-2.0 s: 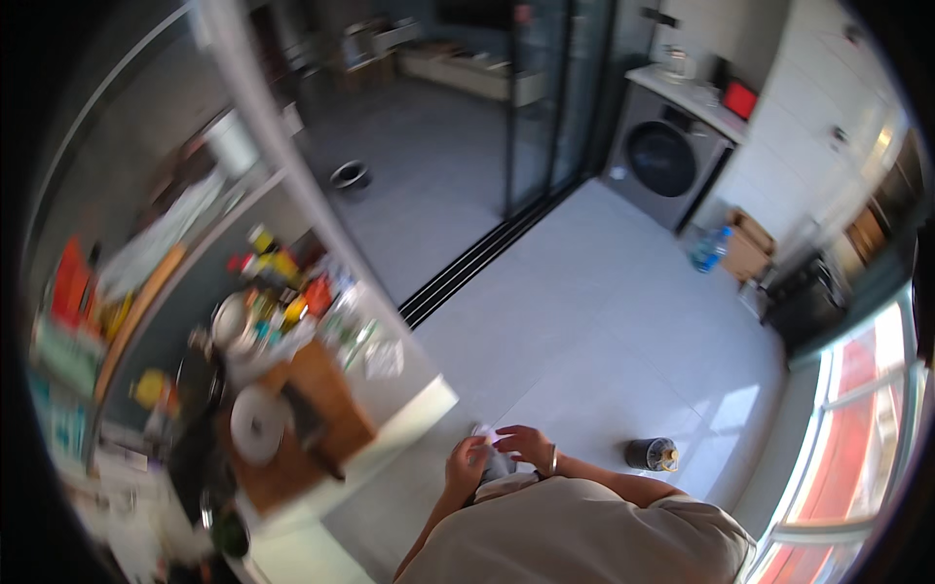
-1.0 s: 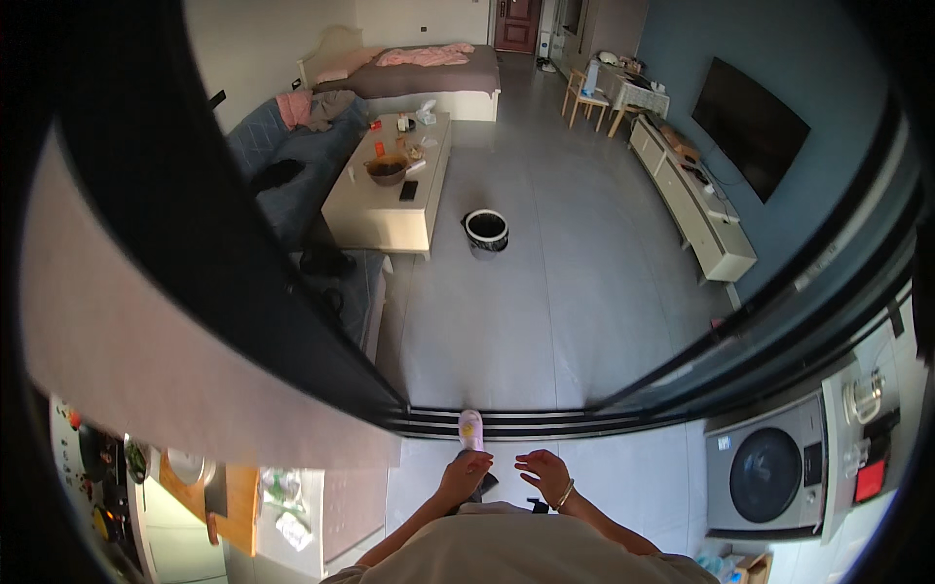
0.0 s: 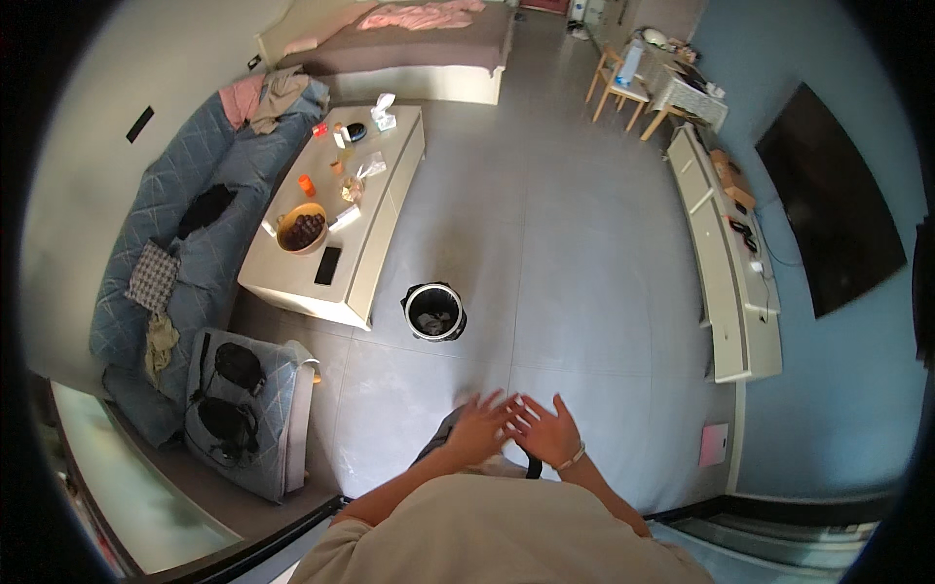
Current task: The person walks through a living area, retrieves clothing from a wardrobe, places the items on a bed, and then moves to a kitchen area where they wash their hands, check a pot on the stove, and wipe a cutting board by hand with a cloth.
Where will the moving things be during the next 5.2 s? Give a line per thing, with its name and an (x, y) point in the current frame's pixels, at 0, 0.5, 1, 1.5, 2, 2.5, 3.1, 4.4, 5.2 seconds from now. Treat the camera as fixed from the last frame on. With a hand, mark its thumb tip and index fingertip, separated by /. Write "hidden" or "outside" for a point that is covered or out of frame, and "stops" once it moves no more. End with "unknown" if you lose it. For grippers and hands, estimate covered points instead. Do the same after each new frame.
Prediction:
white wardrobe door (right-hinged): hidden hidden (629, 11) (629, 11) (629, 11) (629, 11) (629, 11) outside outside
left hand: (511, 427)/(516, 396) (550, 136)/(554, 138) (539, 86)/(538, 87) (552, 39)/(552, 40) (557, 21)/(557, 22) (572, 7)/(572, 8) (605, 9)/(606, 9) (598, 8)/(603, 8) (627, 11)/(630, 12)
right hand: (558, 395)/(524, 394) (563, 168)/(562, 167) (572, 72)/(563, 79) (572, 41)/(566, 44) (577, 19)/(573, 20) (587, 11)/(584, 12) (615, 12)/(618, 15) (605, 8)/(607, 9) (598, 15)/(599, 17)

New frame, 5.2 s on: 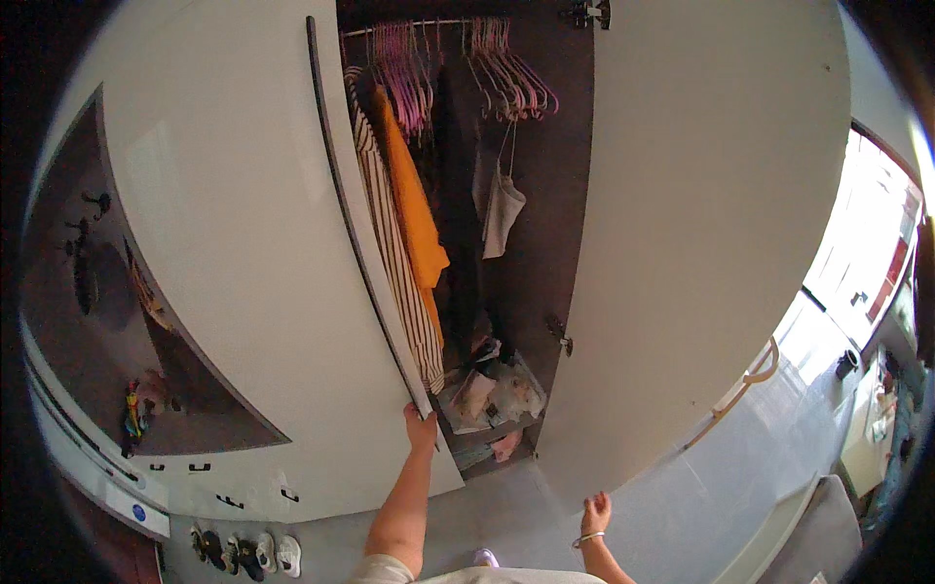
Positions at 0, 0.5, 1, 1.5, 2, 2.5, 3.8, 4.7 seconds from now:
white wardrobe door (left-hinged): (270, 263) (301, 318) (164, 435) (182, 429) (400, 450) stops
left hand: (433, 413)/(412, 402) (438, 481)/(414, 476) (302, 563)/(288, 563) (353, 560)/(326, 570) (447, 462)/(435, 448) (486, 316)/(477, 289) (440, 391)/(438, 381) (456, 417)/(453, 405)
right hand: (584, 501)/(600, 491) (519, 493)/(523, 476) (478, 514)/(476, 493) (514, 487)/(516, 467) (523, 442)/(523, 429) (478, 253)/(495, 234) (490, 414)/(489, 405) (469, 425)/(465, 417)

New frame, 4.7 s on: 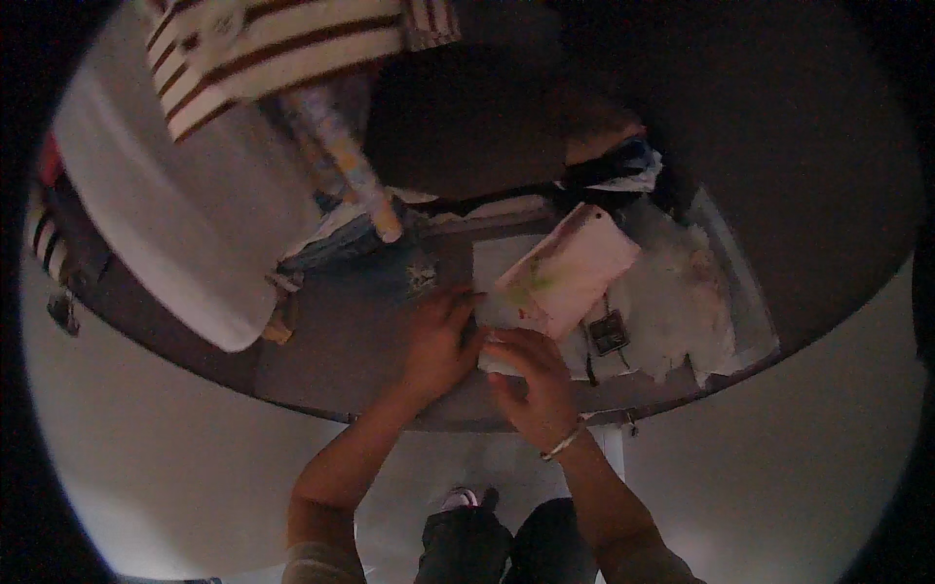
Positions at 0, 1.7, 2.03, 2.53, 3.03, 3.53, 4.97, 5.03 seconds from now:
pink plastic pouch: (570, 270) (570, 270) (574, 252) (509, 264) (518, 271) (509, 277) (536, 300) (536, 300)
bunch of white, blue and tan clothes: (614, 158) (614, 158) (614, 158) (614, 158) (614, 158) (614, 158) (579, 113) (582, 114)
black folded garment: (643, 194) (643, 194) (643, 194) (643, 194) (643, 194) (643, 194) (608, 172) (610, 172)
left hand: (479, 333)/(478, 298) (550, 226)/(533, 168) (581, 285)/(596, 234) (519, 295)/(554, 269) (542, 293)/(567, 270) (544, 299)/(556, 269) (571, 135)/(563, 128) (570, 134)/(563, 127)
right hand: (500, 373)/(492, 347) (510, 367)/(513, 351) (506, 366)/(513, 357) (510, 371)/(519, 364) (511, 364)/(530, 345) (543, 176)/(557, 161) (613, 224)/(613, 207) (613, 221)/(615, 203)

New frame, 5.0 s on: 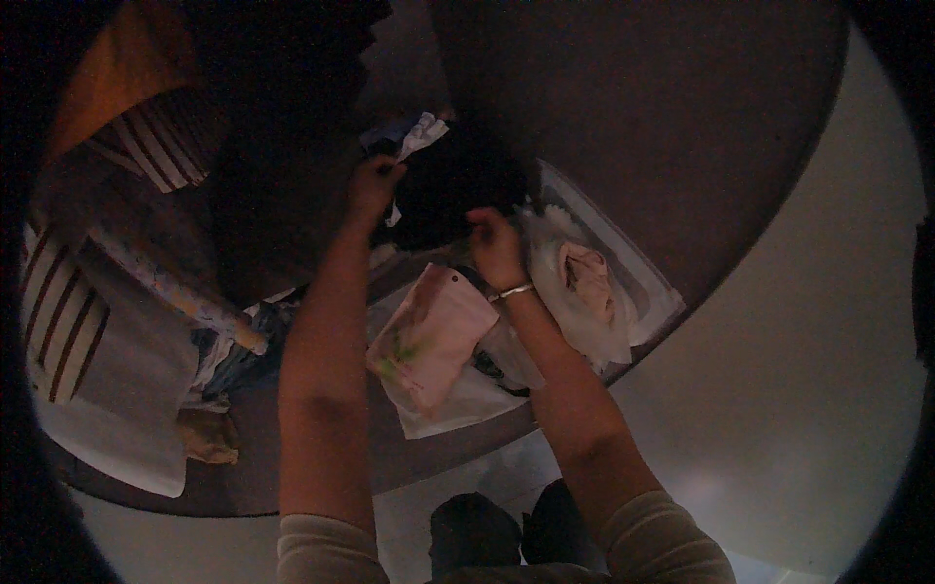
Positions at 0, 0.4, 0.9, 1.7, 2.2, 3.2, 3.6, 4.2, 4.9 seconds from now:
bunch of white, blue and tan clothes: (406, 142) (410, 142) (453, 151) (445, 169) hidden hidden hidden hidden hidden
black folded garment: (453, 187) (457, 187) (484, 191) (479, 201) hidden hidden hidden hidden hidden
left hand: (402, 168)/(395, 163) (400, 166)/(399, 165) (447, 205)/(436, 164) (439, 304)/(446, 276) outside unknown
right hand: (475, 232)/(470, 214) (461, 235)/(460, 215) (475, 222)/(473, 205) (466, 237)/(463, 236) (379, 314)/(383, 323) unknown

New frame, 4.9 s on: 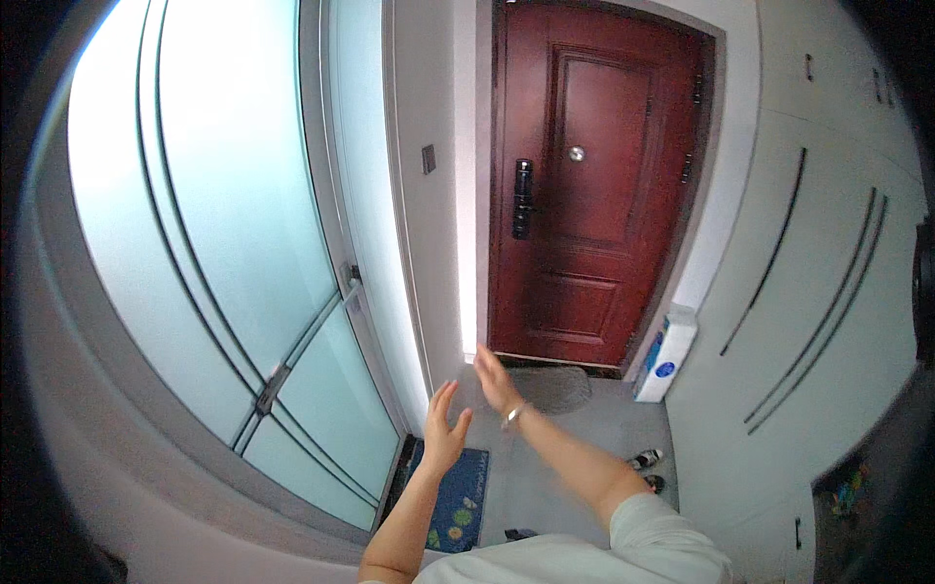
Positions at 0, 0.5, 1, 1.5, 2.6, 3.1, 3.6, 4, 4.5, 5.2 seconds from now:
left hand: (472, 414)/(460, 386) (466, 255)/(447, 236) (456, 210)/(439, 198) (458, 450)/(447, 452) unknown
right hand: (479, 358)/(482, 345) (438, 178)/(446, 174) (432, 188)/(430, 179) (448, 448)/(445, 456) unknown

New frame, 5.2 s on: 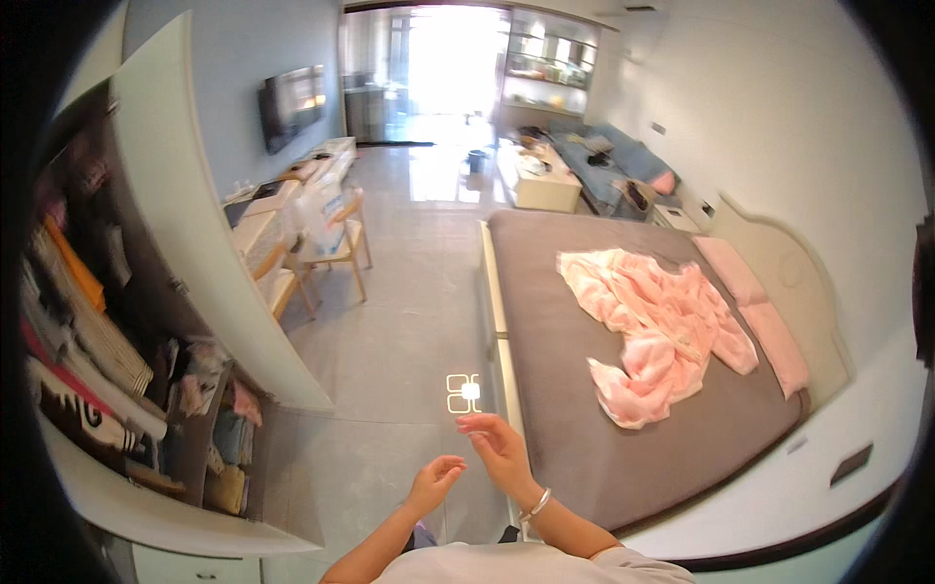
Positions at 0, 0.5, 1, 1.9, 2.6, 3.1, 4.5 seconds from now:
bunch of white, blue and tan clothes: hidden (168, 361) (168, 361) (168, 361) (148, 360) (156, 358) hidden
left hand: (459, 472)/(463, 464) (273, 434)/(271, 427) (232, 414)/(224, 408) (181, 372)/(179, 366) (160, 371)/(158, 368) (174, 371)/(169, 370) (168, 366)/(158, 362)
right hand: (478, 439)/(470, 427) (254, 411)/(247, 410) (224, 382)/(216, 383) (188, 372)/(183, 366) (188, 371)/(183, 366) (186, 371)/(180, 365) (175, 348)/(172, 348)

